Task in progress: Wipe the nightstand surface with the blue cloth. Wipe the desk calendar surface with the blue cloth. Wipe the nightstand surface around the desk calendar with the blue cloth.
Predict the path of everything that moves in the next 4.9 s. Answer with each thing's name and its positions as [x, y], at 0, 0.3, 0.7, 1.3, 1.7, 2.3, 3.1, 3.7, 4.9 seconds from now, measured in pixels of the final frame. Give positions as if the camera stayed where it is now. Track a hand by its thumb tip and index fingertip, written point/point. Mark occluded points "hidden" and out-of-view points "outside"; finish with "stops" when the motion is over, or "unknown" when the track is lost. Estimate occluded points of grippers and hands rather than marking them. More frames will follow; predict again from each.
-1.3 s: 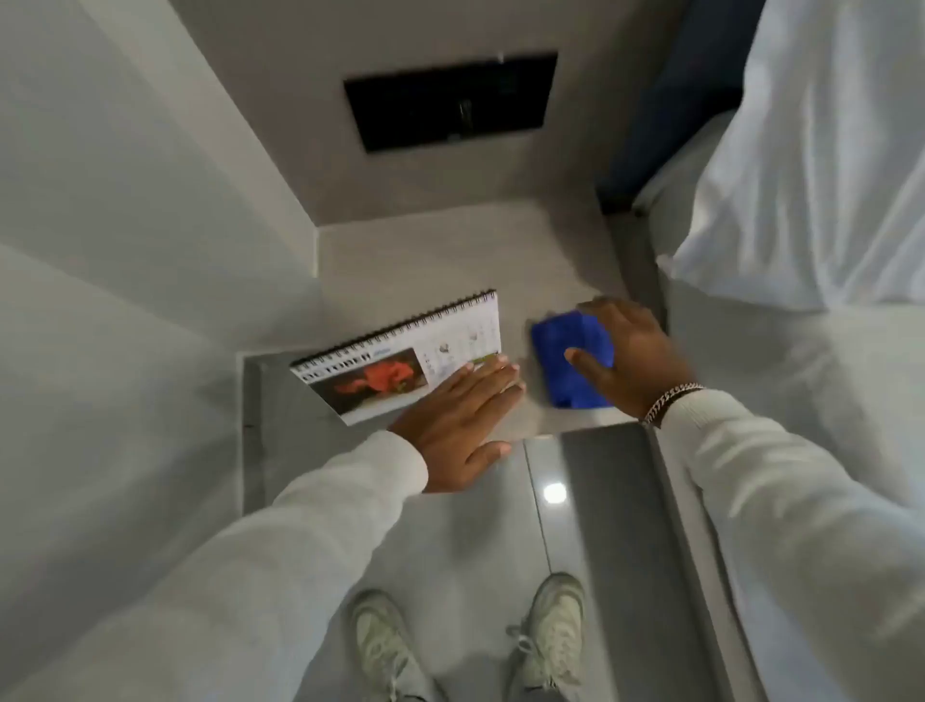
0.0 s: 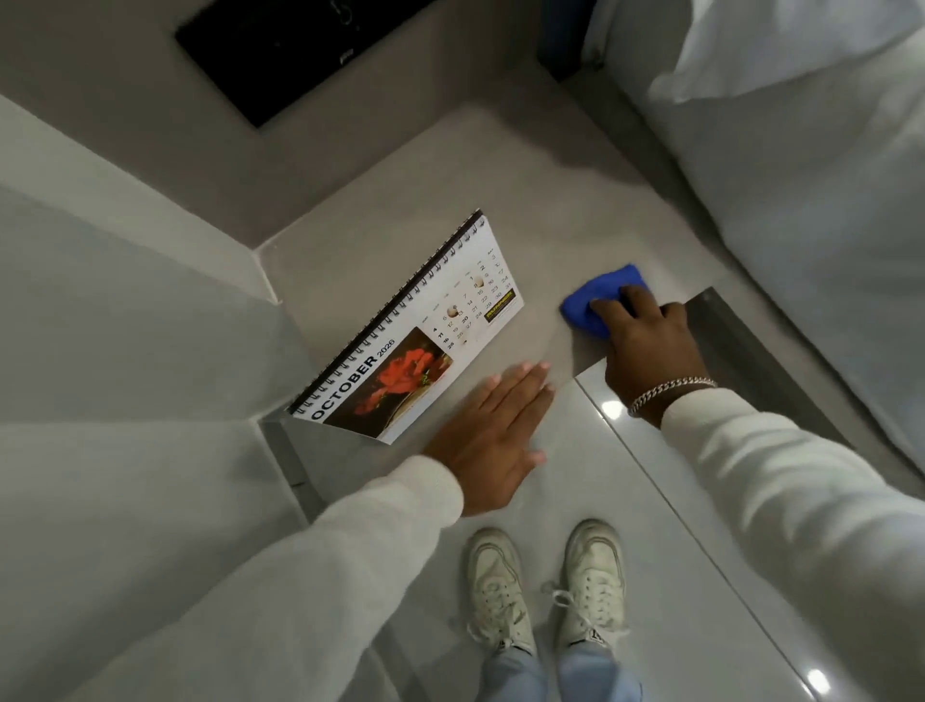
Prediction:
blue cloth: [606, 301] [560, 351] [521, 355] [451, 377] [477, 338] [489, 309] [470, 335] [489, 322] [600, 262]
left hand: [542, 449]/[545, 382] [473, 409]/[474, 298] [460, 362]/[463, 245] [459, 346]/[464, 247] [459, 345]/[466, 249] [459, 352]/[464, 245] [461, 359]/[469, 245] [459, 361]/[461, 244] [452, 352]/[448, 237]
right hand: [619, 346]/[599, 303] [573, 388]/[557, 347] [520, 365]/[531, 328] [441, 381]/[462, 350] [466, 342]/[490, 321] [469, 320]/[501, 290] [450, 346]/[487, 314] [470, 324]/[506, 301] [553, 324]/[589, 251]

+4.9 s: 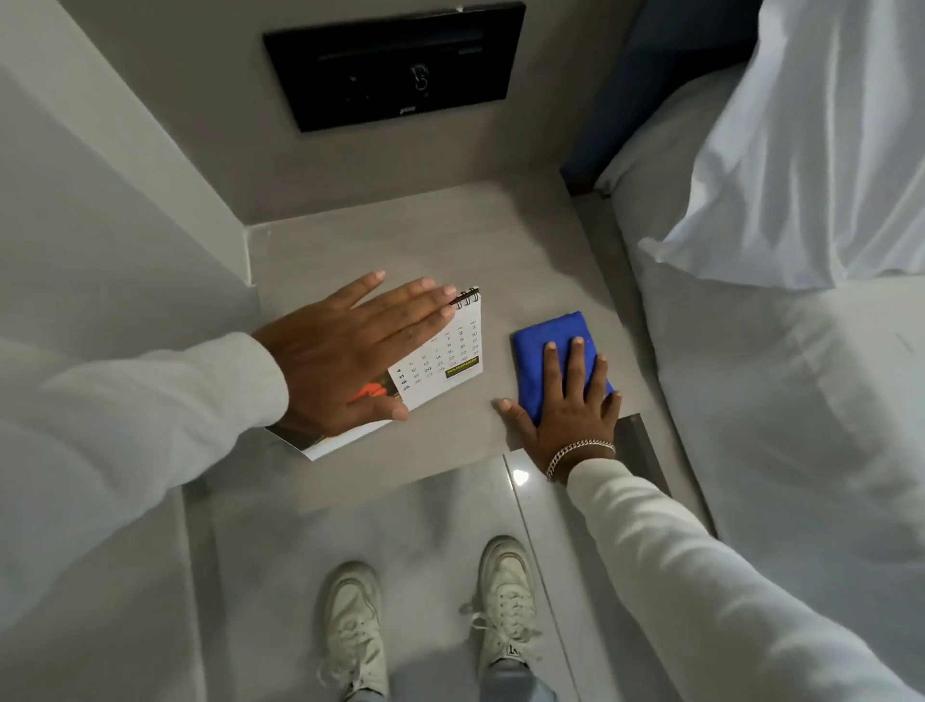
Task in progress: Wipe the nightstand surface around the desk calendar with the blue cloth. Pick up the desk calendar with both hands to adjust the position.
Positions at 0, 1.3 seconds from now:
spiral-bound desk calendar: [387, 373] [358, 260]
left hand: [410, 404]/[443, 302] [152, 188]/[226, 213]
right hand: [502, 402]/[552, 349] [482, 250]/[451, 222]

